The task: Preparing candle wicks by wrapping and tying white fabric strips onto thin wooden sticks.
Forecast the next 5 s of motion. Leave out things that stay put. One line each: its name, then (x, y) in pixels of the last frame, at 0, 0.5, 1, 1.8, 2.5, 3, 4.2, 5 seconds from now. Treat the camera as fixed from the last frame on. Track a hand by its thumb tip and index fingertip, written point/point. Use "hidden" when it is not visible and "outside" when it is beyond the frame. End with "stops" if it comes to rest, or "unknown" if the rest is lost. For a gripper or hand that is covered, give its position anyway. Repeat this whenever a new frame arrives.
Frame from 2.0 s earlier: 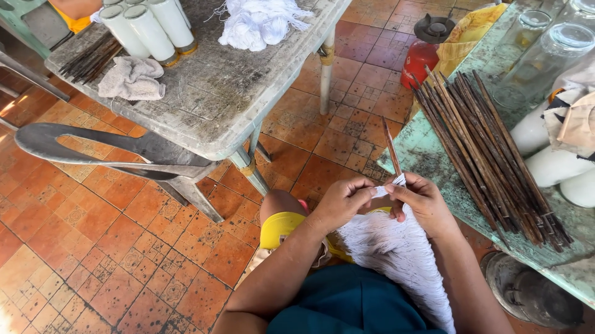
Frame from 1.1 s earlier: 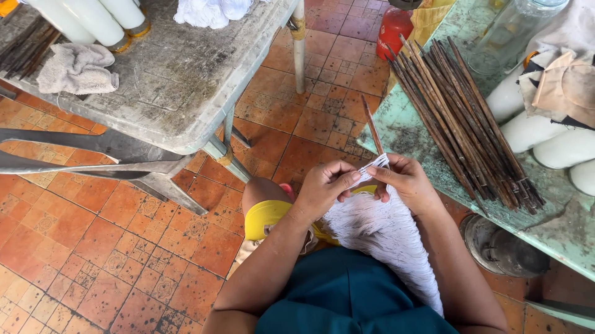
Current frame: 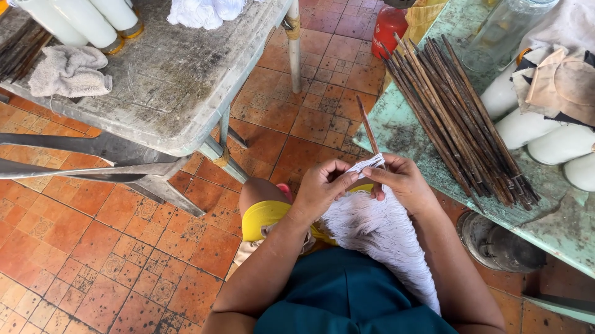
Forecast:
wooden stick loaded with white wick strings: (379, 221) (380, 222) (381, 223) (380, 225) (380, 225) (380, 224) (365, 208) (359, 208)
small bunch of white wick strings: hidden hidden hidden hidden hidden hidden (320, 139) (338, 154)
left hand: (357, 172)/(353, 172) (350, 169)/(352, 170) (350, 168)/(354, 169) (345, 159)/(348, 165) (353, 167)/(350, 172) (352, 165)/(351, 170) (317, 115)/(328, 132) (341, 171)/(339, 166)
right hand: (364, 172)/(363, 168) (364, 171)/(365, 168) (363, 169)/(363, 168) (361, 172)/(360, 170) (362, 176)/(361, 170) (367, 163)/(363, 172) (350, 178)/(352, 148) (352, 168)/(354, 168)

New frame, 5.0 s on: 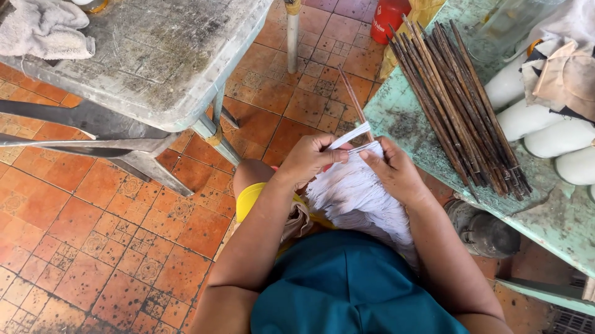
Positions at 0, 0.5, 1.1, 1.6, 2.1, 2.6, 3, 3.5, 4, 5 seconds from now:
wooden stick loaded with white wick strings: (364, 193) (371, 197) (372, 196) (374, 196) (374, 196) (375, 196) (374, 195) (373, 196) (375, 197) (377, 199)
small bunch of white wick strings: (347, 137) (354, 132) (359, 138) (362, 138) (358, 131) (360, 134) (360, 136) (360, 138) (361, 129) (363, 132)
left hand: (349, 155)/(346, 149) (355, 144)/(350, 142) (361, 149)/(352, 158) (362, 149)/(354, 158) (354, 139)/(355, 151) (361, 151)/(357, 153) (363, 154)/(363, 151) (368, 162)/(364, 157) (370, 136)/(360, 145) (368, 137)/(356, 151)
right hand: (361, 153)/(362, 152) (364, 156)/(367, 160) (363, 157)/(365, 155) (360, 153)/(365, 158) (368, 161)/(371, 156) (374, 160)/(373, 157) (373, 156)/(371, 150) (372, 161)/(370, 158) (368, 165)/(372, 167) (370, 165)/(377, 170)

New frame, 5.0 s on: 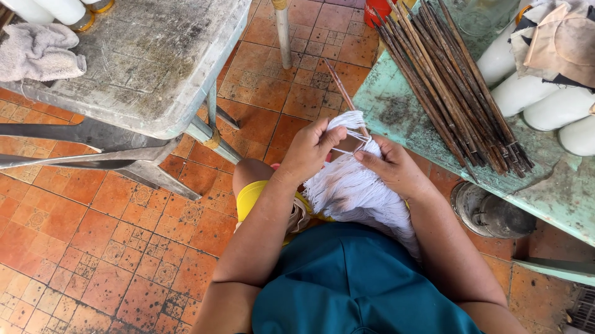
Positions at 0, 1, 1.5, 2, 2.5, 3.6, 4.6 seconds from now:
wooden stick loaded with white wick strings: (363, 188) (372, 191) (349, 190) (360, 180) (370, 200) (364, 183) (364, 188)
thin dark wooden stick: hidden hidden hidden hidden hidden outside (252, 62)
small bunch of white wick strings: (342, 122) (330, 126) (338, 135) (355, 108) (346, 118) (350, 122) (326, 136)
left hand: (347, 126)/(338, 141) (311, 141)/(315, 138) (306, 91)/(331, 91) (346, 69)/(354, 79) (440, 81)/(416, 96) outside (190, 33)/(200, 34)
right hand: (353, 155)/(361, 158) (375, 148)/(366, 150) (346, 148)/(345, 160) (349, 120)/(341, 126) (354, 124)/(342, 119) (356, 119)/(340, 96) (376, 95)/(320, 102)

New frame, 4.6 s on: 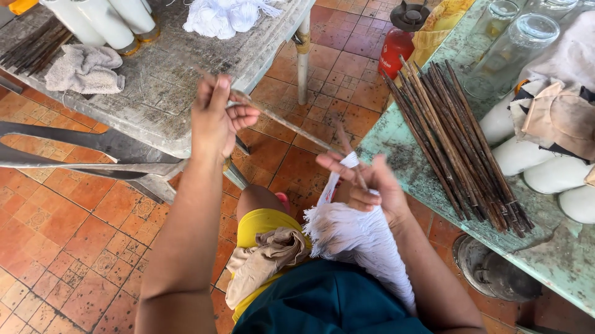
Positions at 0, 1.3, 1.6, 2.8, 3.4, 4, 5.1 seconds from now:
wooden stick loaded with white wick strings: (363, 237) (346, 237) (344, 231) (370, 229) stops
thin dark wooden stick: (274, 117) (157, 63) (164, 39) (176, 84) stops
small bunch of white wick strings: (331, 186) (230, 59) (212, 61) (214, 67) stops
left hand: (222, 81)/(231, 82) (192, 87)/(194, 59) (163, 86)/(170, 62) (358, 186)/(360, 187) (354, 174)/(354, 182) (355, 180)/(356, 182) (356, 191)/(355, 187)
right hand: (381, 152)/(329, 150) (337, 181)/(329, 152) (337, 180)/(326, 158) (377, 180)/(369, 181) (368, 187)/(363, 176) (363, 194)/(364, 177) (365, 192)/(367, 177)

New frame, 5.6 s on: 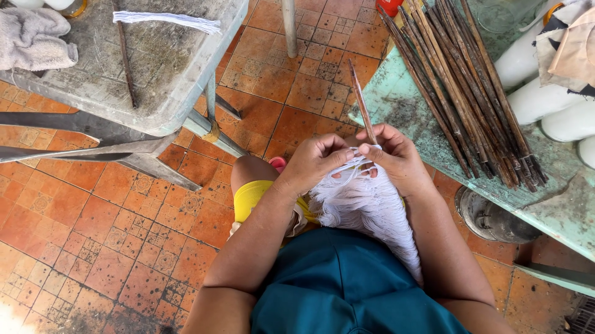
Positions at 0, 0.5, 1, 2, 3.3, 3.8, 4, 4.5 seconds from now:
left hand: (354, 153)/(353, 151) (344, 143)/(345, 146) (352, 162)/(347, 156) (344, 155)/(347, 155) (369, 179)/(363, 172) (347, 164)/(346, 161) (346, 160)/(346, 159) (352, 162)/(351, 163)
right hand: (359, 149)/(360, 136) (353, 165)/(356, 139) (354, 165)/(357, 138) (356, 165)/(356, 138) (367, 160)/(363, 148) (357, 168)/(357, 146) (354, 164)/(356, 145) (352, 169)/(354, 142)

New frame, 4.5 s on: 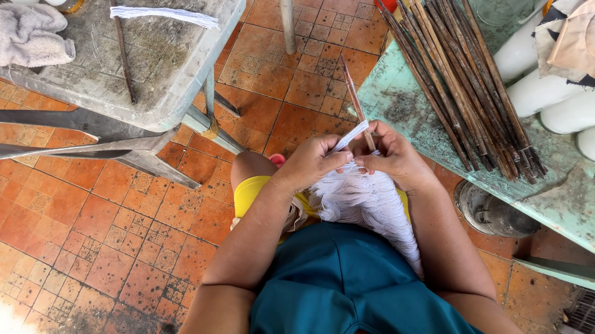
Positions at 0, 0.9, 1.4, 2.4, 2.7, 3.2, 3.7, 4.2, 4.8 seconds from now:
wooden stick loaded with white wick strings: (368, 197) (369, 198) (368, 199) (366, 197) (361, 200) (353, 199) (371, 195) (355, 201) (355, 201)
left hand: (352, 155)/(351, 156) (357, 158)/(351, 162) (351, 157)/(344, 165) (346, 149)/(341, 156) (352, 148)/(343, 156) (347, 146)/(341, 150) (295, 161)/(291, 160) (331, 148)/(344, 121) (358, 169)/(365, 144)
right hand: (352, 163)/(354, 135) (355, 154)/(355, 137) (356, 164)/(357, 139) (362, 157)/(354, 157) (358, 178)/(355, 150) (346, 181)/(347, 164) (376, 168)/(376, 151) (350, 181)/(350, 166) (348, 182)/(350, 165)

